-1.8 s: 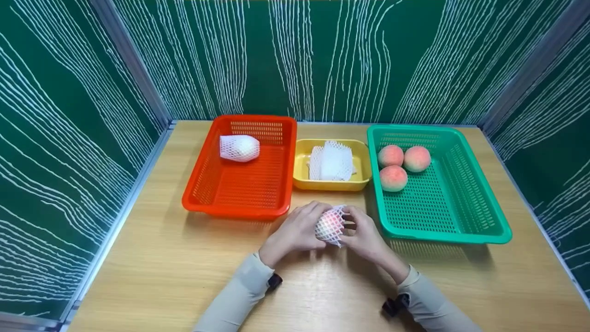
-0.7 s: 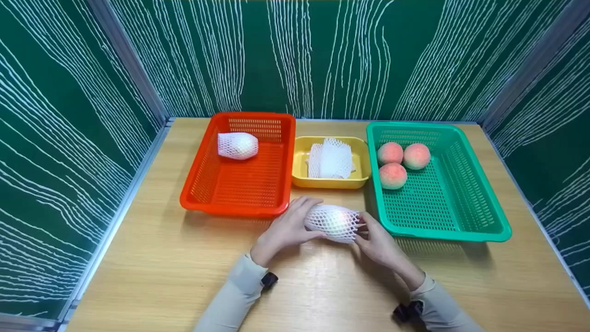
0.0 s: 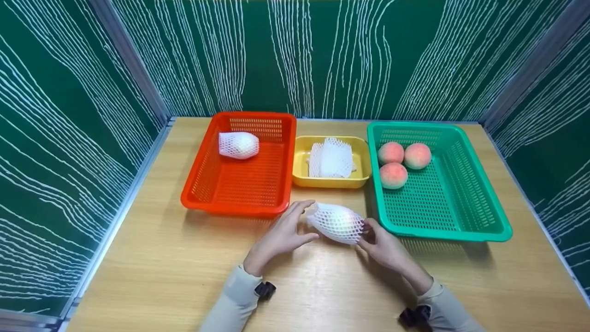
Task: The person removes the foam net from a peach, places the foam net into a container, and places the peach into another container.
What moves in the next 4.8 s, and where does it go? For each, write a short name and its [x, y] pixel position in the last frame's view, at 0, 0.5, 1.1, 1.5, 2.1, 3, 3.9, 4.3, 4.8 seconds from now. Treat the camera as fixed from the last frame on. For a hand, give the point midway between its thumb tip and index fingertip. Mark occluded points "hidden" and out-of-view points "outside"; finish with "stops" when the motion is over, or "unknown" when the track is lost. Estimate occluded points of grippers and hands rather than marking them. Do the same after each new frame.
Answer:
pink and cream peach: [340, 224] [339, 224] [341, 226] [337, 224] [331, 227] [332, 228] [341, 225] [352, 222] [376, 218]
white foam net: [336, 223] [337, 224] [343, 227] [339, 226] [334, 228] [332, 229] [330, 225] [327, 224] [322, 221]
left hand: [328, 216] [344, 214] [356, 224] [349, 223] [346, 228] [344, 230] [328, 220] [321, 218] [319, 211]
right hand: [369, 231] [371, 234] [370, 238] [367, 236] [364, 231] [352, 225] [358, 224] [365, 221] [389, 215]

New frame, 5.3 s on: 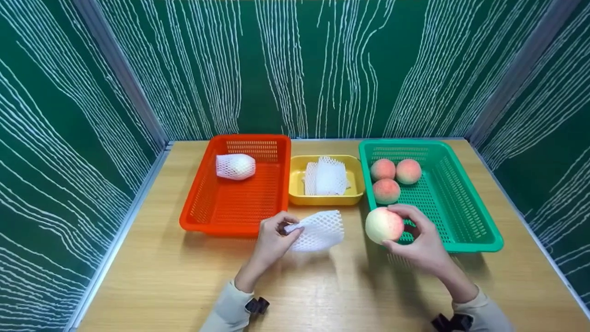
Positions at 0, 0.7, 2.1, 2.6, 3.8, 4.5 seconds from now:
pink and cream peach: [384, 226] [389, 222] [393, 227] [393, 226] [394, 223] [398, 222]
white foam net: [317, 231] [322, 176] stops
left hand: [312, 225] [319, 187] [327, 175] [328, 185] [333, 191] [336, 188]
right hand: [395, 225] [400, 219] [405, 223] [406, 223] [407, 220] [410, 218]

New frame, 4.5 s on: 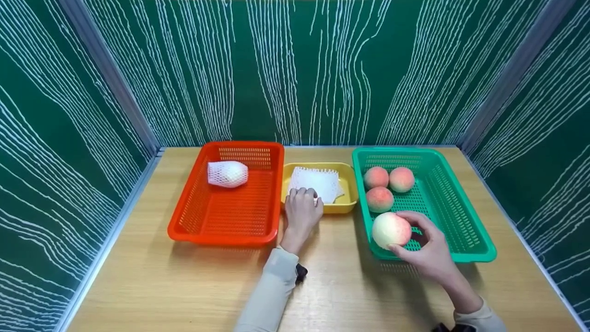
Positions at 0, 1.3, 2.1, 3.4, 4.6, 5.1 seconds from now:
pink and cream peach: [391, 231] [413, 168] [407, 191] [406, 199] stops
left hand: [329, 196] [398, 253] stops
right hand: [403, 227] [425, 164] [417, 185] [416, 198] [415, 191] [411, 173]

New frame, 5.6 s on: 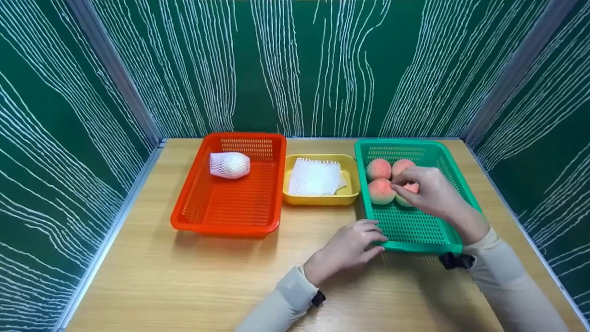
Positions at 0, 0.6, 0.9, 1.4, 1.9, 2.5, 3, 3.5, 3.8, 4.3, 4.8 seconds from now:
white foam net: [230, 165] [230, 165] [230, 165] [230, 165] [230, 165] [230, 165] [235, 163] [238, 161] [239, 162] [240, 163] [251, 161]
left hand: [398, 244] [378, 241] [353, 230] [308, 190] [288, 152] [266, 151] [254, 158] [254, 160] [251, 162] [252, 161] [261, 157]
right hand: [403, 186] [393, 213] [384, 222] [341, 236] [286, 234] [280, 227] [279, 228] [279, 230] [278, 230] [279, 230] [285, 232]

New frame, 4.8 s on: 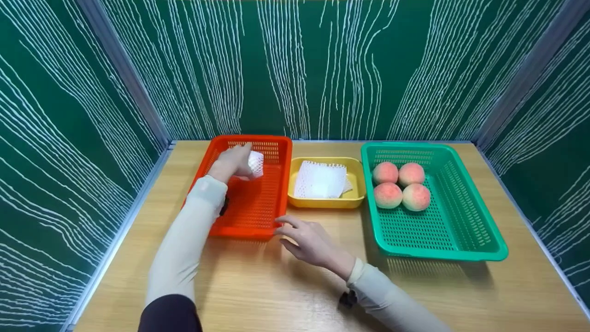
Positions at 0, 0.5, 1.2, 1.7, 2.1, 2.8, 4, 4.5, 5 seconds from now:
pale cream peach: [247, 165] [259, 172] [282, 193] [306, 212] [321, 227] [324, 245] [323, 242] stops
white foam net: [253, 165] [265, 171] [281, 189] [304, 208] [323, 224] [326, 245] [321, 242] [313, 243] [312, 244]
left hand: [267, 159] [276, 171] [297, 193] [321, 211] [335, 227] [336, 243] [340, 235] [328, 231] [324, 241]
right hand: [288, 236] [313, 244] [339, 246] [350, 246] [356, 246] [359, 249] [361, 243] [362, 242] [357, 244]

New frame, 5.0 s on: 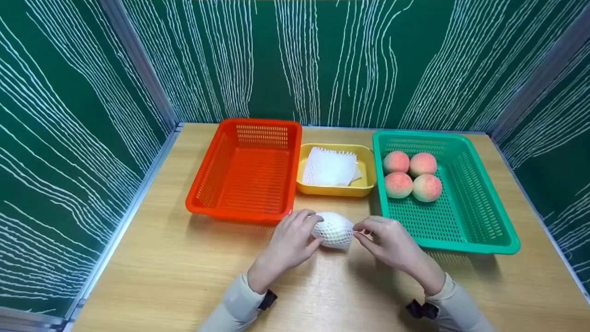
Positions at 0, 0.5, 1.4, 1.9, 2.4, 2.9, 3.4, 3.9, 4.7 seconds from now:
pale cream peach: [331, 230] [332, 231] [336, 230] [336, 226] [340, 229] [344, 231] [352, 231] [363, 234] [384, 231]
white foam net: [332, 231] [335, 232] [339, 230] [340, 226] [343, 230] [346, 233] [349, 232] [350, 232] [345, 229]
left hand: [333, 228] [345, 230] [348, 229] [352, 226] [358, 228] [360, 229] [353, 227] [351, 230] [352, 223]
right hand: [367, 232] [363, 235] [370, 232] [372, 230] [364, 235] [361, 236] [369, 234] [376, 238] [394, 234]

